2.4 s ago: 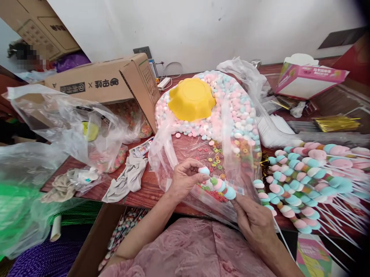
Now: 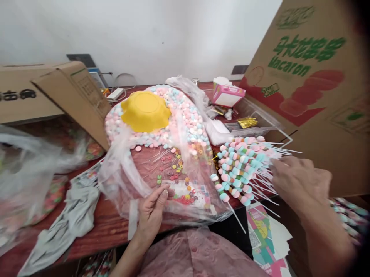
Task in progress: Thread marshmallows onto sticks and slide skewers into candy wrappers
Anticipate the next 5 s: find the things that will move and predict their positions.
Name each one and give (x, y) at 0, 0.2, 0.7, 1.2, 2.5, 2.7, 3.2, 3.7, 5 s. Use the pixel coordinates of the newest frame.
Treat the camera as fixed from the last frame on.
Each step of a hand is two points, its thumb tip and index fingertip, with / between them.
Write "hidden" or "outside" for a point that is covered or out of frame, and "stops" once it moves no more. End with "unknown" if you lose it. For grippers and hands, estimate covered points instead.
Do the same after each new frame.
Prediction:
handful of colorful candy rings: (179, 189) (179, 189) (179, 189) (179, 189) (179, 189) (179, 189) (179, 189) (179, 189) (163, 200)
left hand: (165, 194)/(168, 187) (154, 205)/(156, 198) (159, 222)/(166, 217) (161, 209)/(169, 205) (163, 176)/(166, 176) (159, 175)/(161, 180) (157, 170)/(157, 175) (156, 178)/(157, 183) (154, 208)/(155, 205)
right hand: (276, 167)/(271, 169) (274, 172)/(271, 167) (228, 206)/(227, 197) (214, 209)/(209, 202) (185, 165)/(183, 164) (185, 161)/(184, 162) (180, 161)/(175, 161) (180, 169)/(174, 168) (195, 193)/(189, 186)

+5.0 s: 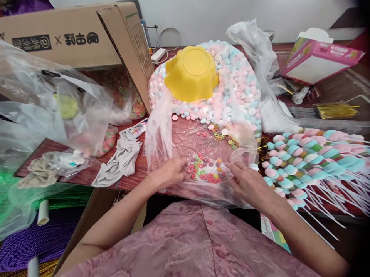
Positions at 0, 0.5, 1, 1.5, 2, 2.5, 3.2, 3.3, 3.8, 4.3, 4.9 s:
handful of colorful candy rings: (205, 171) (208, 170) (208, 170) (207, 171) (210, 167) (202, 165) (188, 166) (179, 168) outside hidden hidden
left hand: (184, 174)/(186, 172) (197, 176)/(200, 168) (198, 179)/(198, 167) (198, 178)/(198, 158) (205, 175)/(206, 162) (203, 163)/(203, 158) (196, 154)/(193, 157) (186, 153)/(182, 160) (15, 72)/(19, 86) (66, 117)/(74, 114) (191, 174)/(190, 175)
right hand: (229, 176)/(223, 167) (223, 179)/(217, 170) (221, 176)/(217, 172) (219, 178)/(218, 158) (213, 175)/(210, 161) (209, 165)/(203, 162) (174, 140)/(170, 143) (157, 129)/(152, 128) (77, 117)/(74, 119) (75, 155)/(77, 159) (202, 134)/(197, 135)

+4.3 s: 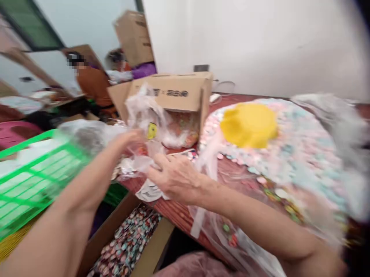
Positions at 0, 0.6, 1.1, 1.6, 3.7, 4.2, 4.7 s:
small bunch of leftover candy rings: hidden (262, 236) (262, 236) (258, 221) hidden hidden hidden
few leftover candy rings: hidden hidden hidden hidden (270, 247) (284, 252) (284, 252)
left hand: (157, 141)/(159, 138) (237, 233)/(234, 233) (232, 248)/(237, 253) (244, 221)/(247, 224) unknown
right hand: (161, 175)/(156, 175) (252, 186)/(245, 185) (256, 194)/(244, 191) (267, 218)/(260, 220) (282, 252)/(271, 234) outside/(301, 261) (302, 276)/(288, 266)

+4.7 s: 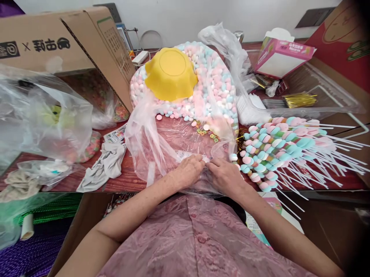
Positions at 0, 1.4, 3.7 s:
large clear bag of marshmallows: (184, 115) (184, 115) (181, 108)
few leftover candy rings: (206, 162) (190, 165) hidden
left hand: (197, 169)/(201, 170) (194, 172)/(194, 166) (59, 109)/(46, 97)
right hand: (214, 169)/(209, 168) (194, 166)/(192, 168) (215, 133)/(215, 128)

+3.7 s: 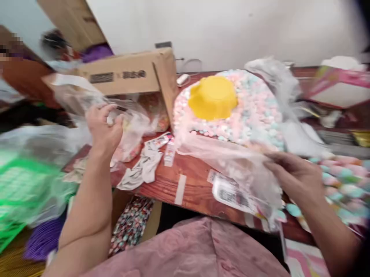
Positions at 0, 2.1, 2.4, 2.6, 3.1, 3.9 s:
large clear bag of marshmallows: (230, 131) hidden (237, 115) (233, 119) (232, 120) (230, 122)

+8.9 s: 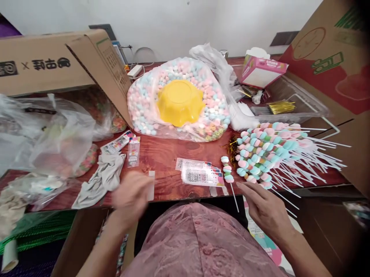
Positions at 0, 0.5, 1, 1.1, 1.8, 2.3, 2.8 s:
pastel marshmallow skewer: (228, 172) (229, 172) (246, 167) (245, 171) (239, 166) (239, 171) (245, 167)
left hand: (166, 190)/(170, 190) (208, 183)/(208, 182) (205, 179)/(204, 182) (203, 180)/(204, 181) (206, 174)/(202, 177) (204, 174)/(207, 172) (206, 172)/(204, 173)
right hand: (249, 194)/(237, 185) (242, 193)/(231, 193) (258, 175)/(253, 172) (256, 172)/(251, 173) (274, 167)/(276, 166) (264, 168)/(265, 166) (281, 167)/(285, 164)

